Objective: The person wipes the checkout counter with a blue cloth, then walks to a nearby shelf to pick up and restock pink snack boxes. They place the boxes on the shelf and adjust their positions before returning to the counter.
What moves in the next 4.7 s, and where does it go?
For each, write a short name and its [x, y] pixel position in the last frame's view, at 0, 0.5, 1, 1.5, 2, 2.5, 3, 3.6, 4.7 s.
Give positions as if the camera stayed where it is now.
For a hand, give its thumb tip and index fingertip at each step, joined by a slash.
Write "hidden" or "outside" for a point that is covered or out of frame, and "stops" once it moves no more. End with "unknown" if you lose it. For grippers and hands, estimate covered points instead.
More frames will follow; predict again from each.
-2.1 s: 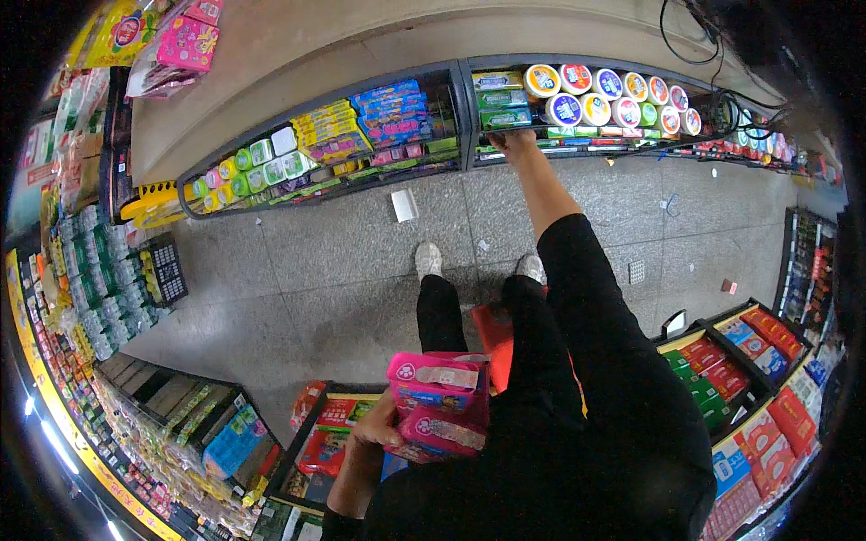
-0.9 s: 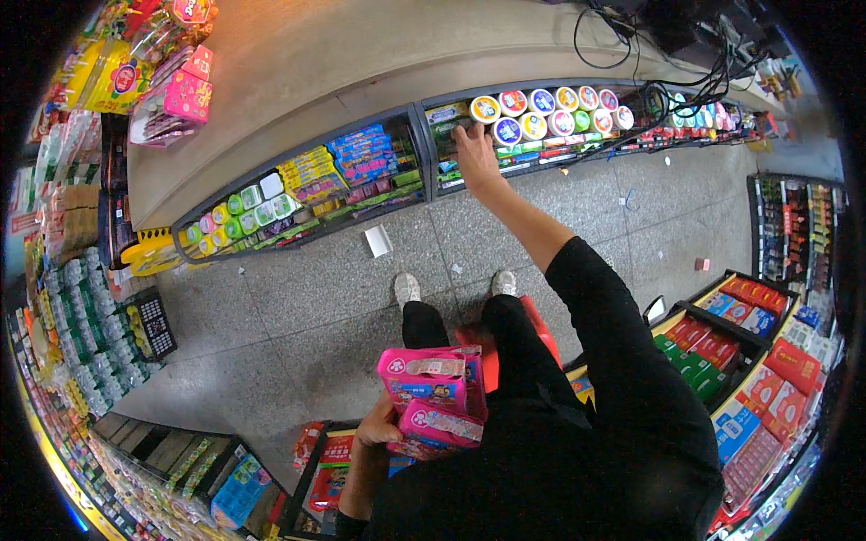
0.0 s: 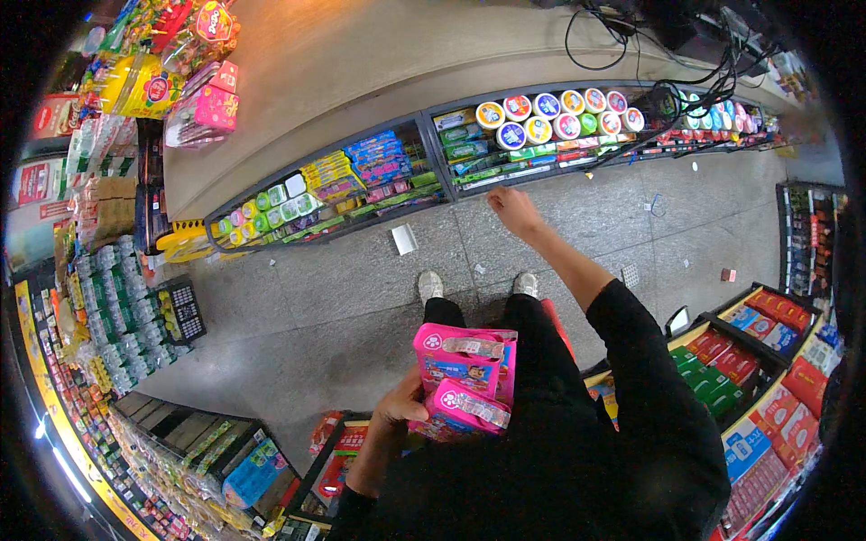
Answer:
pink snack box: [467, 410] [433, 407] [440, 396] [437, 402] [490, 391] [660, 377] [617, 341] [708, 191] [662, 139]
pink snack box: [457, 358] [420, 360] [430, 345] [428, 346] [481, 326] [629, 297] [564, 247] [599, 206] [628, 267]
pink snack box: [503, 365] [465, 365] [477, 356] [476, 360] [535, 349] [663, 315] [607, 257] [634, 233] [659, 268]
blue-green gum pack: hidden [476, 178] [477, 170] [451, 136] [463, 133] stops
left hand: [424, 419]/[454, 356] [395, 410]/[420, 361] [399, 401]/[430, 348] [400, 397]/[432, 348] [474, 397]/[481, 334] [635, 370]/[602, 311] [560, 272]/[579, 271] [609, 221]/[603, 203] [638, 276]/[630, 256]
right hand: [494, 205]/[490, 198] [477, 156]/[477, 153] [487, 184]/[491, 167] [460, 146]/[456, 129] [534, 240]/[525, 239] [721, 378]/[685, 346] [639, 353]/[633, 298] [710, 207]/[705, 183] [657, 138]/[658, 118]

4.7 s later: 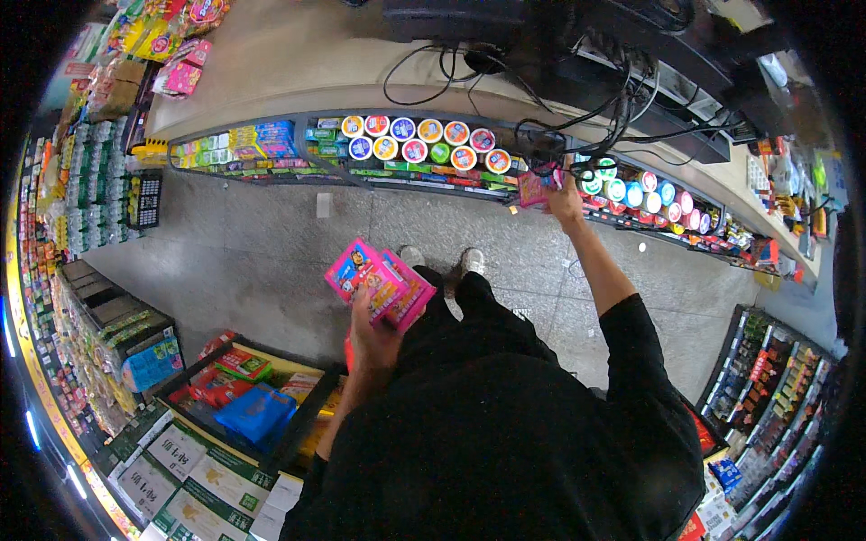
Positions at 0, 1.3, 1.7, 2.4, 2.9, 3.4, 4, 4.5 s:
pink snack box: [539, 188] [521, 146] [512, 144] stops
pink snack box: [364, 277] [370, 283] [376, 265] [495, 289] [540, 170] [539, 157] stops
pink snack box: [405, 293] [409, 300] [416, 287] [459, 303] [433, 287] [431, 290] [439, 289] [437, 278]
left hand: [359, 286]/[384, 272] [362, 295]/[387, 281] [379, 277]/[400, 265] [478, 290]/[477, 281] [433, 284]/[434, 284] [428, 287]/[429, 285] [437, 287]/[438, 284] [438, 277]/[424, 245]
right hand: [542, 187]/[558, 169] [529, 150]/[535, 139] [530, 156]/[532, 142] [513, 279]/[504, 258] [556, 184]/[560, 166] [551, 171]/[555, 153] [544, 171]/[546, 155] [532, 191]/[535, 177]

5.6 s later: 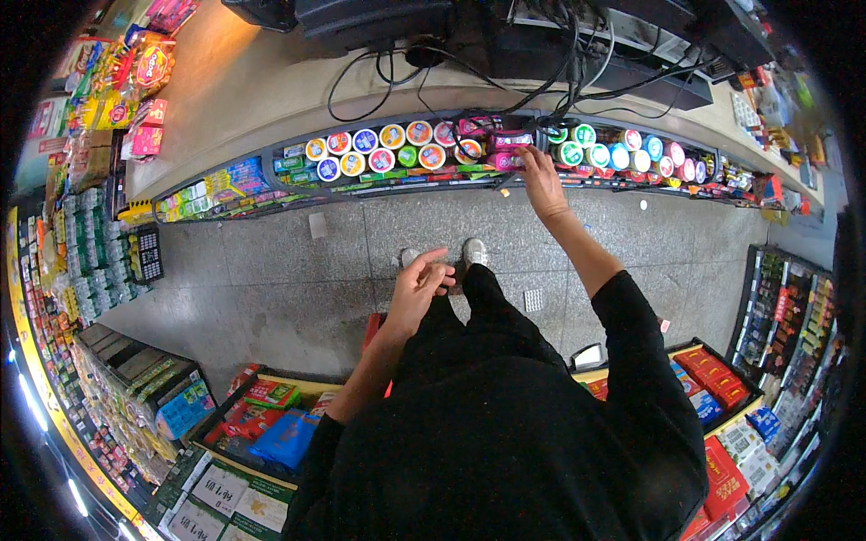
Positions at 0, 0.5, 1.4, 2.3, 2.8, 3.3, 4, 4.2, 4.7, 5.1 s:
pink snack box: [506, 161] [503, 164] [491, 245] [430, 274] [451, 265] [432, 273] [413, 273] [420, 275] [427, 266] [434, 269]
left hand: [441, 267]/[445, 251] [447, 264]/[452, 251] [490, 264]/[481, 235] [439, 290]/[422, 270] [457, 282]/[445, 262] [440, 292]/[424, 273] [420, 288]/[407, 272] [426, 290]/[414, 273] [435, 278]/[425, 262] [439, 283]/[425, 265]
right hand: [523, 173]/[520, 149] [516, 172]/[510, 152] [497, 259]/[499, 232] [440, 281]/[428, 259] [515, 158]/[517, 140] [485, 155]/[481, 162] [468, 160]/[465, 162] [468, 157]/[464, 161] [494, 181]/[492, 181] [522, 155]/[522, 134]

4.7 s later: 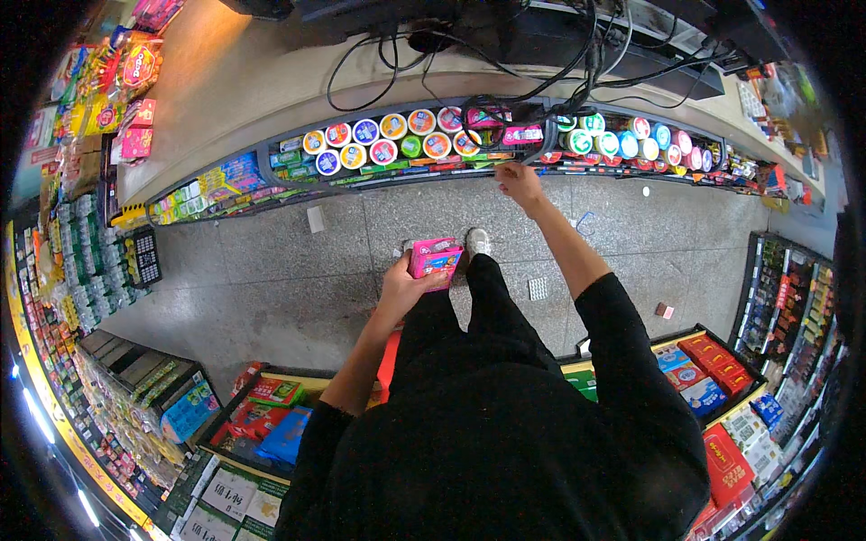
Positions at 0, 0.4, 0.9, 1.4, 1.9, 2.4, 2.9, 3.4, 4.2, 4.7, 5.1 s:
pink snack box: [484, 118] [484, 118] [484, 118] [484, 118] [484, 118] [494, 129] [500, 132] [512, 141] stops
pink snack box: [522, 135] [518, 135] [516, 133] [524, 114] stops
pink snack box: [434, 261] [442, 264] [440, 261] [439, 263] [445, 259] [518, 172] [519, 188] [503, 177] [489, 208] [532, 195] [533, 210]
left hand: [444, 273]/[432, 256] [448, 279]/[432, 260] [448, 277]/[432, 259] [446, 278]/[432, 260] [452, 276]/[438, 257] [519, 190]/[507, 168] [512, 201]/[509, 173] [504, 197]/[492, 172] [490, 232]/[482, 209] [468, 159]/[451, 141] [479, 124]/[476, 110]
right hand: [498, 171]/[496, 171] [527, 143]/[527, 122] [518, 154]/[523, 135] [524, 126]/[533, 122] [521, 121]/[517, 108] [513, 128]/[526, 119] [503, 135]/[506, 107] [521, 136]/[511, 115] [501, 220]/[501, 186] [543, 208]/[550, 181] [542, 223]/[550, 196]

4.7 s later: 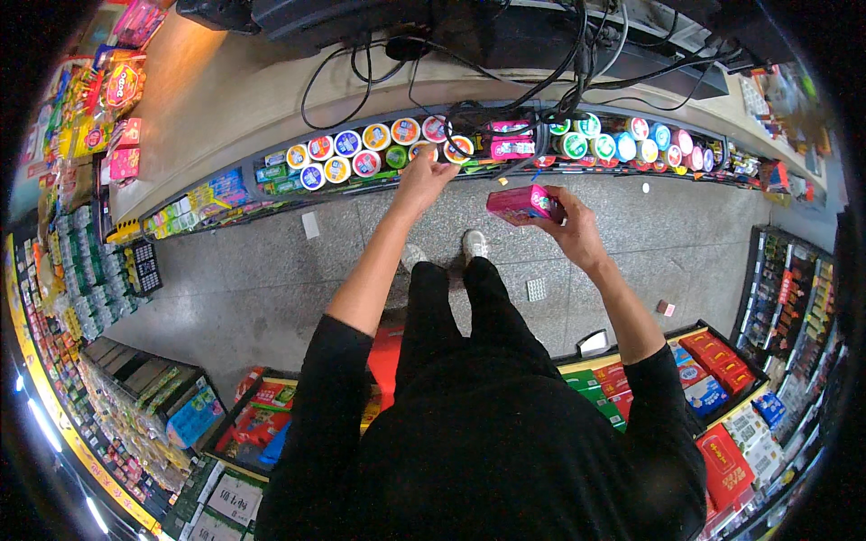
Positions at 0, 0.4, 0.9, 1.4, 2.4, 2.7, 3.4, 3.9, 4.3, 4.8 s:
pink snack box: [524, 206] [527, 221] [506, 195] [475, 138] [479, 143] [480, 143] [480, 150] [482, 148] [481, 143] [477, 140]
coiled black cables: [468, 130] [468, 121] [464, 108] [451, 106] [428, 113] [430, 113] [440, 122] [450, 137] [451, 141] [449, 145]
left hand: [458, 167]/[440, 148] [468, 129]/[466, 114] [448, 84]/[451, 90] [443, 73]/[443, 78] [443, 81]/[441, 84] [444, 85]/[444, 87] [447, 105]/[445, 109] [447, 113]/[442, 118] [441, 123]/[443, 121] [442, 124]/[442, 126]
right hand: [536, 219]/[543, 191] [535, 235]/[543, 206] [519, 216]/[523, 187] [505, 149]/[486, 127] [495, 140]/[475, 140] [490, 129]/[475, 127] [471, 139]/[467, 119] [480, 159]/[465, 121] [483, 154]/[470, 112] [479, 162]/[470, 126]

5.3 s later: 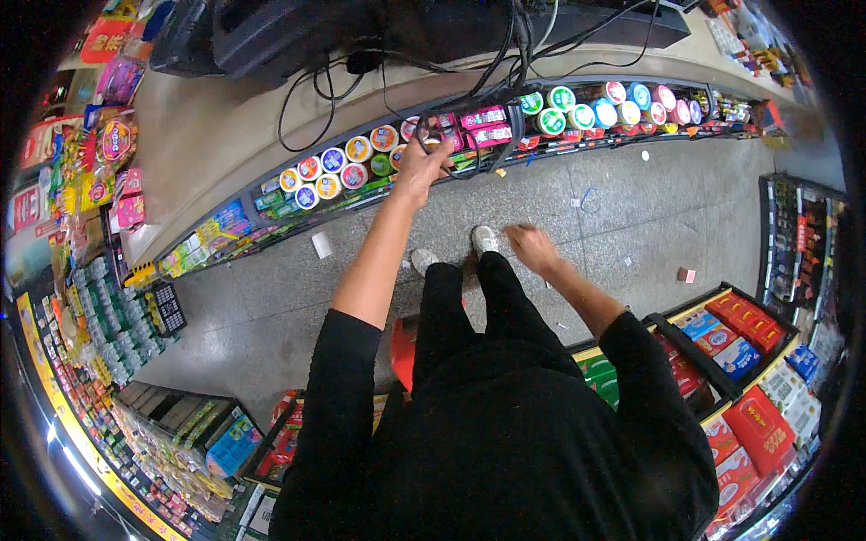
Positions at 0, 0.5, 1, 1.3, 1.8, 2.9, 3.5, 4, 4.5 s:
coiled black cables: [447, 138] [453, 110] [453, 110] [453, 110] [453, 110] [453, 110] [453, 110] [453, 110] hidden
left hand: [452, 139]/[442, 131] [356, 266]/[357, 242] outside unknown
right hand: [511, 239]/[502, 231] [528, 252]/[521, 246] [531, 278]/[526, 269] [512, 322]/[510, 312] [517, 335]/[516, 325] [601, 309]/[600, 307] [623, 344]/[618, 349] [752, 268]/[745, 269] [792, 269]/[789, 266]

